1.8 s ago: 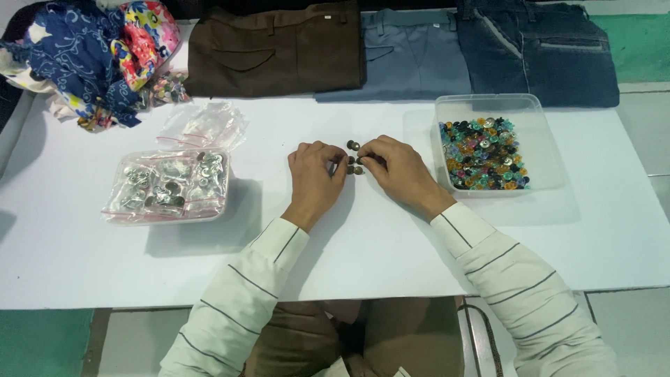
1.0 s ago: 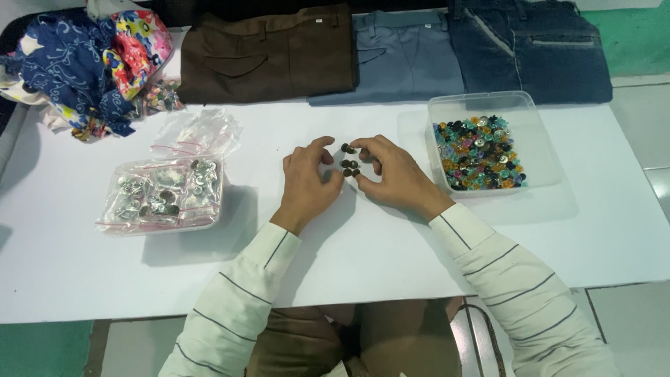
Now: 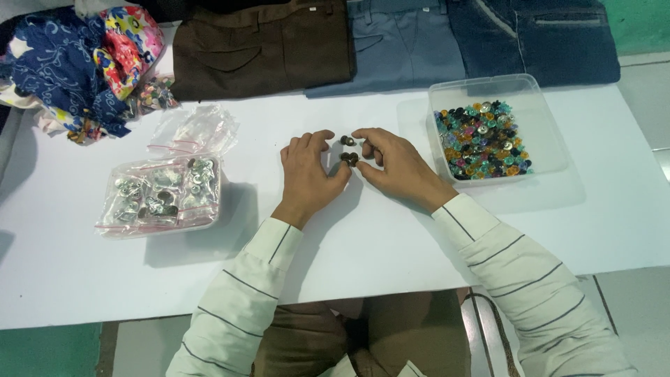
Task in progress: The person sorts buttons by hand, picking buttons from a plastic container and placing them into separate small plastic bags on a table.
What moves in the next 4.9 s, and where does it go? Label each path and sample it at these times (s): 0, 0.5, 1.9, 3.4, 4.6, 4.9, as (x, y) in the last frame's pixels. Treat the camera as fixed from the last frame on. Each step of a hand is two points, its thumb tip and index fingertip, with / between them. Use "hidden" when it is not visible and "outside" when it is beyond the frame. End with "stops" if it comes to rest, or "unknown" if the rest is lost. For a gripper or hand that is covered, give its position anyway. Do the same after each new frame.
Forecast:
left hand: (343, 169)/(333, 140) (345, 165)/(339, 132) (336, 162)/(350, 147) (343, 165)/(338, 165) (335, 164)/(336, 160) (340, 170)/(339, 168)
right hand: (362, 164)/(354, 139) (359, 165)/(354, 139) (357, 166)/(355, 144) (360, 165)/(360, 158) stops

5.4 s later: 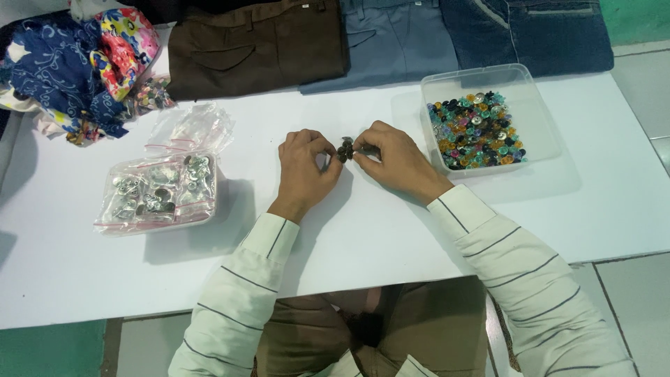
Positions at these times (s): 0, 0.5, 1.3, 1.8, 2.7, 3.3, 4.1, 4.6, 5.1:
left hand: (334, 160)/(333, 158) (335, 159)/(332, 157) (321, 148)/(325, 137) (409, 152)/(411, 103) (442, 125)/(457, 101) (440, 125)/(455, 107) (439, 125)/(451, 111) (452, 119)/(458, 107) (474, 123)/(484, 128)
right hand: (359, 156)/(356, 152) (358, 154)/(357, 150) (351, 157)/(345, 154) (429, 94)/(429, 114) (461, 113)/(454, 102) (467, 126)/(460, 118) (469, 123)/(466, 112) (499, 69)/(501, 72) (527, 39)/(530, 60)

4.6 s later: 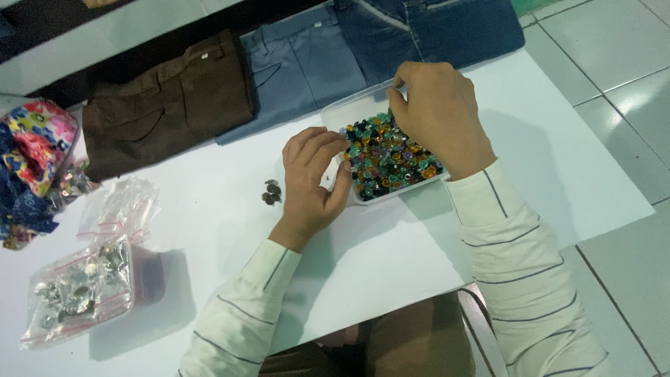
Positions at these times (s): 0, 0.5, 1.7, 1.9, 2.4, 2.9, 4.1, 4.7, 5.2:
left hand: (345, 162)/(349, 147) (390, 144)/(404, 144) (363, 128)/(374, 135) (377, 127)/(378, 128) (373, 140)/(377, 129) (366, 138)/(372, 130) (366, 139)/(372, 129) (368, 124)/(372, 113) (362, 119)/(368, 101)
right hand: (392, 89)/(399, 90) (408, 55)/(420, 73) (418, 62)/(426, 77) (413, 66)/(423, 84) (411, 129)/(399, 129) (405, 129)/(395, 126) (404, 136)/(395, 135) (390, 113)/(377, 105) (396, 112)/(393, 103)

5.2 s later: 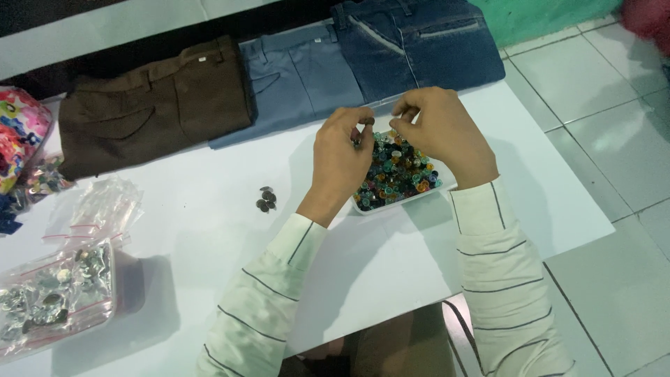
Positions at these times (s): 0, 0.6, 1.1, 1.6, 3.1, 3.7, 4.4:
right hand: (397, 125)/(394, 115) (390, 122)/(384, 116) (405, 155)/(403, 153) (393, 147)/(389, 150) (400, 142)/(394, 146) (406, 145)/(404, 130) (396, 161)/(392, 158)

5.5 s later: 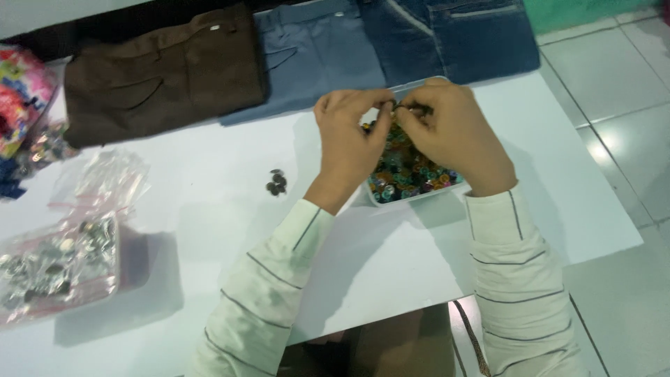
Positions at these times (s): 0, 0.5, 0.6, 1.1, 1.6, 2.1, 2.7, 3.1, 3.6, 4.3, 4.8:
cluster of dark metal buttons: (276, 183) (276, 183) (276, 183) (276, 183) (276, 183) (279, 187) (279, 196) (279, 197) (277, 192) (270, 199) hidden
dark metal button: (392, 104) (329, 138) (299, 165) (277, 213) (271, 209) hidden hidden hidden hidden hidden hidden
dark metal button: (399, 106) (336, 136) (304, 165) (279, 215) (282, 210) (282, 210) hidden hidden hidden hidden hidden
left hand: (387, 104)/(395, 93) (326, 144)/(328, 132) (298, 170)/(298, 161) (271, 219)/(276, 213) (254, 208)/(258, 195) (264, 206)/(269, 197) (261, 209)/(260, 189) (264, 210)/(268, 198) (264, 203)/(268, 177) (255, 199)/(255, 178) (214, 193)/(148, 167)
right hand: (402, 111)/(398, 114) (341, 141)/(333, 132) (311, 169)/(301, 161) (285, 213)/(284, 211) (288, 196)/(282, 193) (291, 205)/(281, 196) (292, 206)/(279, 190) (291, 207)/(277, 194) (273, 210)/(268, 183) (274, 207)/(271, 184) (135, 192)/(128, 178)

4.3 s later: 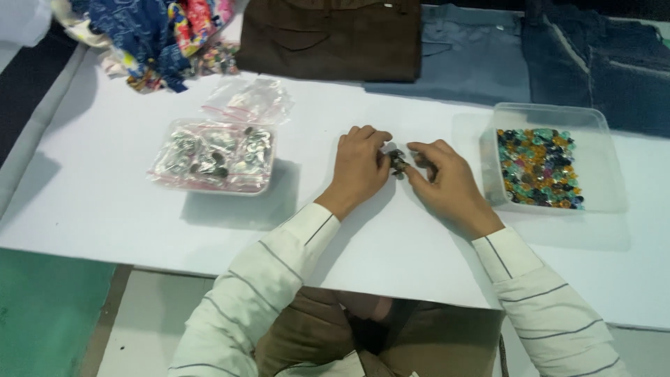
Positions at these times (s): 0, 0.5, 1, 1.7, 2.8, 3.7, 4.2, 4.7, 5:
cluster of dark metal buttons: (397, 162) hidden hidden hidden hidden (418, 160) stops
small clear zip bag: hidden hidden hidden hidden (296, 102) (425, 86) (418, 117) (422, 105) (419, 124)
clear zip bags with red seals: (253, 102) (253, 102) (242, 102) (289, 101) (319, 109) (345, 109) stops
left hand: (382, 158)/(389, 140) (353, 139)/(314, 98) (343, 148)/(316, 115) (267, 85)/(249, 90) (298, 109)/(281, 96) (415, 101)/(415, 105) (424, 119)/(415, 126) (422, 124)/(412, 132) (411, 123)/(418, 108)
right hand: (407, 168)/(409, 148) (319, 111)/(319, 98) (272, 116)/(259, 113) (312, 113)/(298, 87) (323, 138)/(326, 120) (423, 123)/(430, 93) (424, 124)/(415, 124) (446, 114)/(436, 116) (430, 124)/(424, 124)

